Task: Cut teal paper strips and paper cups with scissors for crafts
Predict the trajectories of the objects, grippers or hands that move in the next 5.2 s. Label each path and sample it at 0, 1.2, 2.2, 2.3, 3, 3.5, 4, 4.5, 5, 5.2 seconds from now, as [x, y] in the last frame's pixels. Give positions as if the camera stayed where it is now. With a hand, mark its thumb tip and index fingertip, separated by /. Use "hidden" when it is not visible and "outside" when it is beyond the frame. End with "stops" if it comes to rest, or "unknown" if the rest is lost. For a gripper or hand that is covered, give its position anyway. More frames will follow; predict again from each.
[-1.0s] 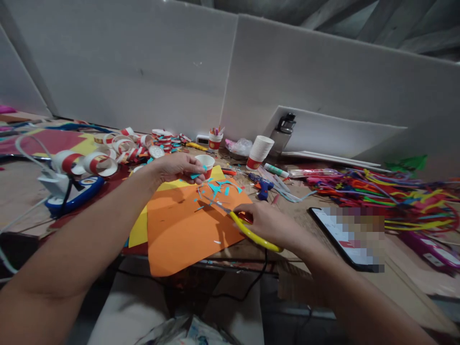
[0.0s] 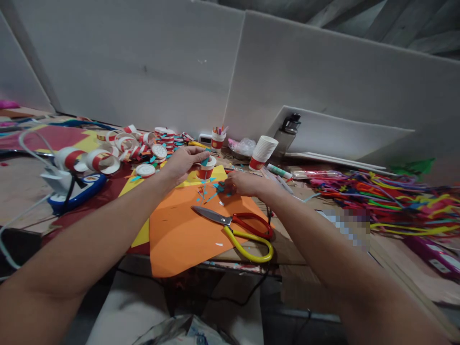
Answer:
scissors with yellow and red handles: [236, 227] [236, 227] [236, 227] [236, 227] [236, 227] [236, 227] [236, 227] [231, 225] [242, 200] [243, 174]
small teal paper strip: [206, 161] [204, 148] [222, 163] [224, 163] [223, 165] [219, 160] [215, 159] [202, 146] [196, 143] [204, 150]
left hand: [213, 152]/[209, 154] [208, 144]/[202, 148] [224, 165]/[222, 167] [225, 165]/[224, 168] [227, 167]/[225, 168] [222, 158]/[215, 163] [219, 157]/[214, 160] [205, 144]/[200, 146] [197, 139]/[192, 141] [207, 145]/[201, 147]
right hand: [235, 192]/[228, 196] [210, 151]/[210, 153] [227, 160]/[228, 165] [227, 160]/[230, 165] [227, 163]/[228, 168] [223, 165]/[226, 169] [217, 167]/[219, 172] [239, 233]/[237, 229] [237, 210]/[226, 195] [232, 194]/[225, 170]

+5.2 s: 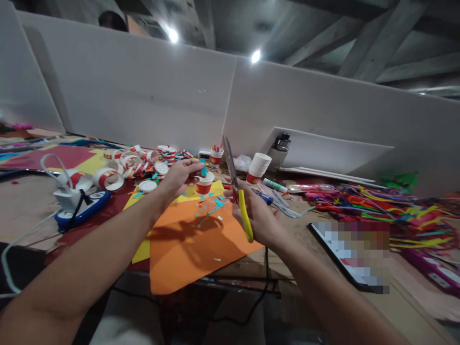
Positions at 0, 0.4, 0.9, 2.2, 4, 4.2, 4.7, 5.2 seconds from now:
scissors with yellow and red handles: [238, 191] [231, 194] [231, 196] [230, 197] [234, 195] [241, 189] stops
small teal paper strip: [203, 168] [211, 175] [214, 176] [214, 179] [208, 188] [218, 199] [225, 198] [221, 189]
left hand: [206, 164]/[201, 166] [214, 172]/[208, 174] [215, 178]/[210, 179] [216, 178]/[212, 179] [214, 185]/[207, 188] [222, 198]/[218, 201] [228, 197]/[224, 200] [223, 189]/[220, 190]
right hand: [229, 209]/[222, 186] [223, 200]/[227, 202] [220, 200]/[226, 204] [220, 202]/[225, 206] [224, 197]/[227, 201] [226, 193]/[228, 184] [228, 191]/[233, 183] [230, 190]/[233, 186]

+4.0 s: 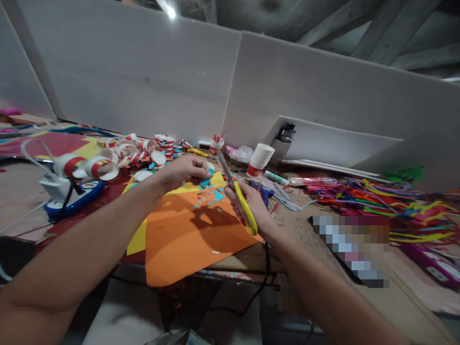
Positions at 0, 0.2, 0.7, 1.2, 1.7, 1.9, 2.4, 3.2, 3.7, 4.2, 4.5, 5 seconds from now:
scissors with yellow and red handles: [235, 186] [243, 180] [247, 177] [244, 178] [233, 189] [232, 189] [243, 183] [252, 180] [241, 182] [230, 189] [230, 189] [237, 183]
small teal paper strip: [207, 178] [217, 191] [224, 190] [221, 180] [210, 170] [210, 170] [212, 184] [227, 178] [215, 167] [209, 161] stops
left hand: [213, 176]/[206, 179] [221, 190]/[218, 192] [229, 188]/[224, 191] [223, 180]/[220, 181] [214, 169]/[213, 170] [213, 169]/[212, 170] [220, 179]/[216, 182] [231, 179]/[226, 182] [219, 167]/[213, 169] [212, 161]/[208, 163] stops
right hand: [224, 188]/[226, 193] [226, 184]/[228, 175] [228, 182]/[234, 174] [231, 181]/[234, 177] [223, 194]/[230, 200] [222, 196]/[230, 201] [228, 185]/[231, 182] [232, 178]/[241, 173] [227, 182]/[230, 184] [219, 193]/[228, 200] [219, 193]/[228, 200] unknown

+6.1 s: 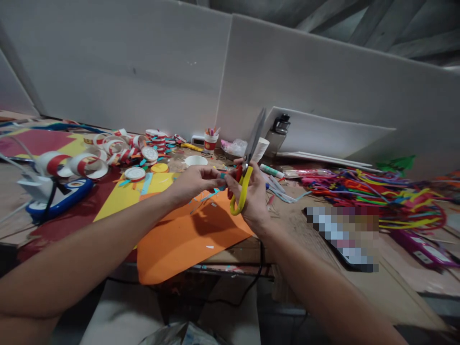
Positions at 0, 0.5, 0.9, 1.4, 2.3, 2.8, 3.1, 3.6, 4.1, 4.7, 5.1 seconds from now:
scissors with yellow and red handles: [246, 168] [250, 169] [240, 175] [227, 183] [226, 183] [226, 183] [227, 184] [235, 177] [243, 173] [227, 184] [226, 186]
small teal paper strip: [222, 177] [224, 175] [213, 170] [211, 165] [211, 167] [210, 167] [209, 168] [214, 192] [222, 183] [206, 166] [206, 168]
left hand: [226, 184]/[223, 184] [228, 179]/[224, 180] [220, 169]/[213, 173] [214, 166]/[210, 168] [215, 166]/[210, 168] [214, 167]/[209, 169] [212, 167]/[207, 169] [219, 193]/[217, 193] [222, 184]/[219, 185] [205, 165]/[205, 166] [205, 168]/[205, 168]
right hand: [223, 176]/[236, 162] [227, 174]/[241, 161] [225, 181]/[230, 172] [215, 187]/[220, 189] [214, 188]/[217, 187] [214, 188]/[219, 190] [215, 189]/[223, 194] [217, 186]/[225, 172] [225, 177]/[233, 171] [217, 187]/[225, 194] [214, 191]/[226, 197]

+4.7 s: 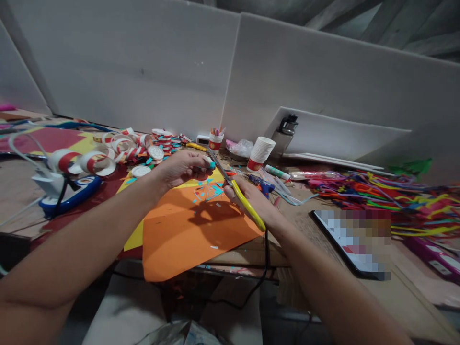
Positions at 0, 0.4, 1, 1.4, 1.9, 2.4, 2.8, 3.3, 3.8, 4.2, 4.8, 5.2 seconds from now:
scissors with yellow and red handles: [232, 184] [231, 186] [231, 188] [234, 185] [234, 180] [254, 174] [256, 173] [251, 175] [248, 179] [248, 178] [254, 176] [250, 177]
small teal paper strip: [211, 166] [211, 168] [211, 170] [214, 166] [216, 159] [231, 177] [230, 185] [226, 179] [220, 169] [218, 165] [230, 180] [231, 183]
left hand: [211, 165]/[210, 166] [211, 168]/[210, 167] [209, 169]/[209, 167] [212, 165]/[212, 165] [214, 161]/[214, 160] [233, 177]/[223, 182] [226, 167]/[225, 183] [229, 180]/[223, 184] [224, 171]/[218, 175] [220, 166]/[215, 169] [232, 181]/[224, 189] [231, 188]/[228, 192]
right hand: [222, 187]/[230, 195] [219, 191]/[231, 197] [219, 193]/[231, 200] [223, 188]/[232, 196] [223, 183]/[229, 193] [233, 174]/[243, 167] [236, 176]/[244, 170] [235, 174]/[240, 172] [233, 176]/[236, 175] [234, 176]/[234, 175] [232, 179]/[241, 170] [229, 184]/[237, 172]

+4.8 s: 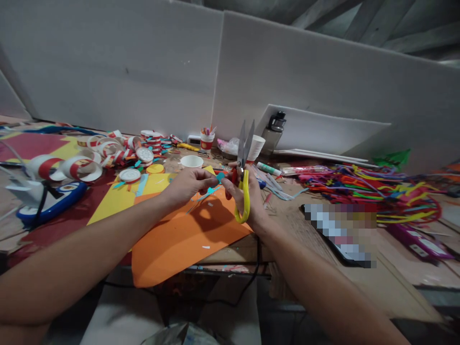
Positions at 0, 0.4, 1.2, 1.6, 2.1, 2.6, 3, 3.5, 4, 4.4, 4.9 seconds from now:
scissors with yellow and red handles: [242, 173] [239, 175] [243, 177] [229, 180] [222, 185] [222, 185] [222, 185] [233, 178] [230, 171] [227, 174] [231, 177]
small teal paper strip: [219, 178] [221, 181] [219, 172] [208, 166] [205, 164] [204, 164] [204, 164] [207, 170] [210, 188] [214, 196] [208, 165]
left hand: [221, 180]/[215, 188] [221, 187]/[218, 191] [224, 176]/[219, 178] [211, 168]/[207, 169] [204, 166]/[203, 165] [205, 166]/[204, 165] [205, 167]/[205, 164] [210, 171]/[205, 173] [218, 193]/[219, 191] [218, 194]/[216, 195] [208, 166]/[206, 165]
right hand: [221, 178]/[230, 168] [218, 183]/[227, 170] [223, 176]/[230, 168] [215, 181]/[221, 188] [209, 189]/[220, 196] [210, 191]/[221, 197] [211, 192]/[221, 197] [217, 178]/[223, 181] [216, 182]/[221, 170] [220, 190]/[215, 174] [217, 177]/[220, 182]

